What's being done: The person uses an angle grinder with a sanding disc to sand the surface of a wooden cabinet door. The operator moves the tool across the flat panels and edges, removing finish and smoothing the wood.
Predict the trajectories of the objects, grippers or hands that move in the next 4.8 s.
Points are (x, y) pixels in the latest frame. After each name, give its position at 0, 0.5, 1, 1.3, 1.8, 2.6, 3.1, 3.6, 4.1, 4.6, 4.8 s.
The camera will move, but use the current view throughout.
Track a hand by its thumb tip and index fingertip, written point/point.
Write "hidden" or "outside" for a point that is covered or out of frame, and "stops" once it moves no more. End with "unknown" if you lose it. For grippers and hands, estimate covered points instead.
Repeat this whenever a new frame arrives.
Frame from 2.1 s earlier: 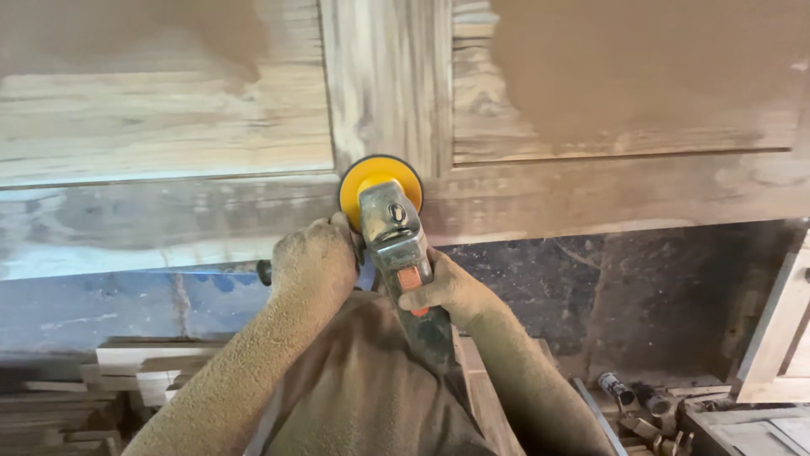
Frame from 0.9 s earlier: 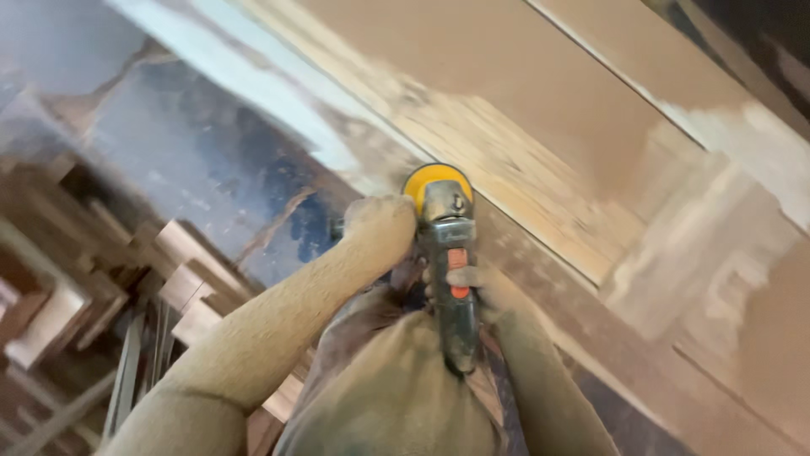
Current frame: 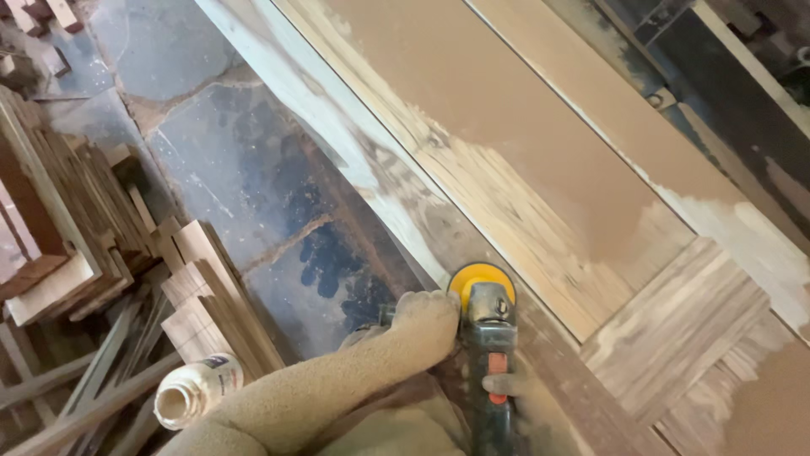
angle grinder with yellow sanding disc: (494, 346) (541, 387) (563, 392) (526, 346) (547, 385) (541, 409) (567, 438) (569, 440) outside outside outside
left hand: (446, 328)/(446, 310) (479, 371)/(476, 341) (495, 358)/(491, 330) (466, 320)/(459, 301) (482, 357)/(481, 335) (481, 379)/(479, 351) (513, 396)/(507, 368) (514, 395)/(514, 369) (534, 406)/(536, 383) (552, 430)/(554, 405) (569, 452)/(569, 425)
right hand: (489, 381)/(479, 352) (529, 409)/(516, 380) (535, 398)/(523, 372) (520, 377)/(507, 353) (536, 418)/(524, 395) (530, 451)/(516, 407) outside/(543, 434) outside/(542, 438) outside outside outside

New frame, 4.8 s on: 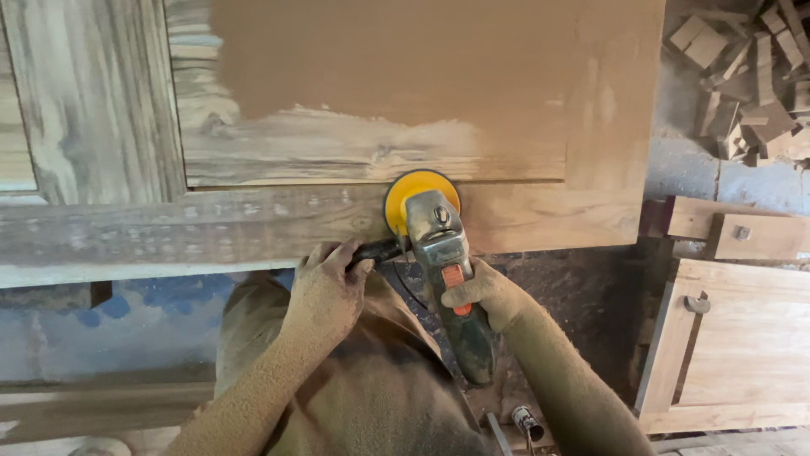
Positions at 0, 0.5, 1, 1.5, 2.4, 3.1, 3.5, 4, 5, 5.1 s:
angle grinder with yellow sanding disc: (444, 260) (489, 267) (551, 256) (581, 239) (630, 245) (598, 257) (540, 266) (526, 267) (381, 282) (367, 286)
left hand: (368, 262)/(358, 240) (385, 260)/(377, 241) (264, 243)/(197, 198) (239, 242)/(167, 214) (268, 229)/(215, 188) (337, 239)/(283, 193) (277, 245)/(211, 201) (236, 249)/(163, 201) (248, 271)/(238, 233) (255, 273)/(243, 236)
right hand: (451, 301)/(434, 277) (494, 306)/(471, 282) (552, 289)/(527, 272) (580, 266)/(553, 249) (631, 259)/(602, 240) (599, 283)/(569, 259) (537, 293)/(514, 269) (522, 295)/(499, 271) (378, 322)/(362, 295) (363, 325)/(351, 294)

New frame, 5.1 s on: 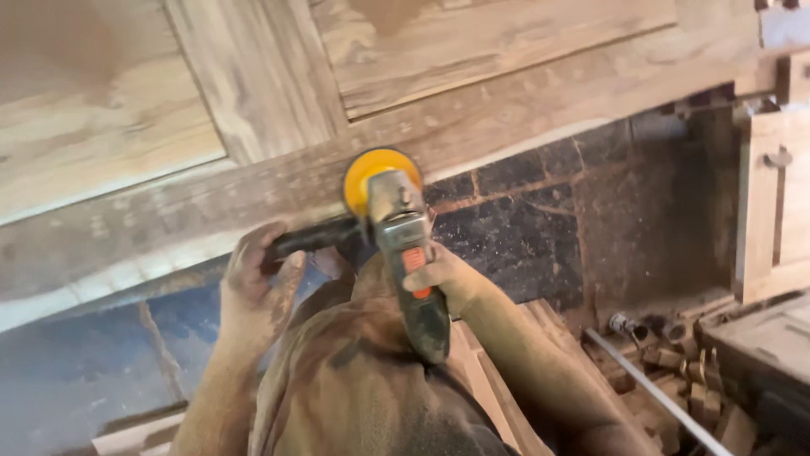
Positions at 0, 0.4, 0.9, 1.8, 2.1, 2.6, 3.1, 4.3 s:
angle grinder with yellow sanding disc: (405, 244) (371, 256) (325, 275) (160, 306) (125, 315) (44, 342) outside (244, 278)
left hand: (300, 254)/(281, 224) (271, 276)/(257, 256) (229, 319)/(214, 303) (64, 382)/(51, 367) (34, 396)/(23, 382) outside outside (176, 352)/(171, 332)
right hand: (411, 282)/(394, 257) (386, 295)/(363, 271) (345, 312)/(320, 287) (179, 346)/(155, 317) (137, 356)/(120, 329) (51, 384)/(33, 350) outside (262, 313)/(240, 288)

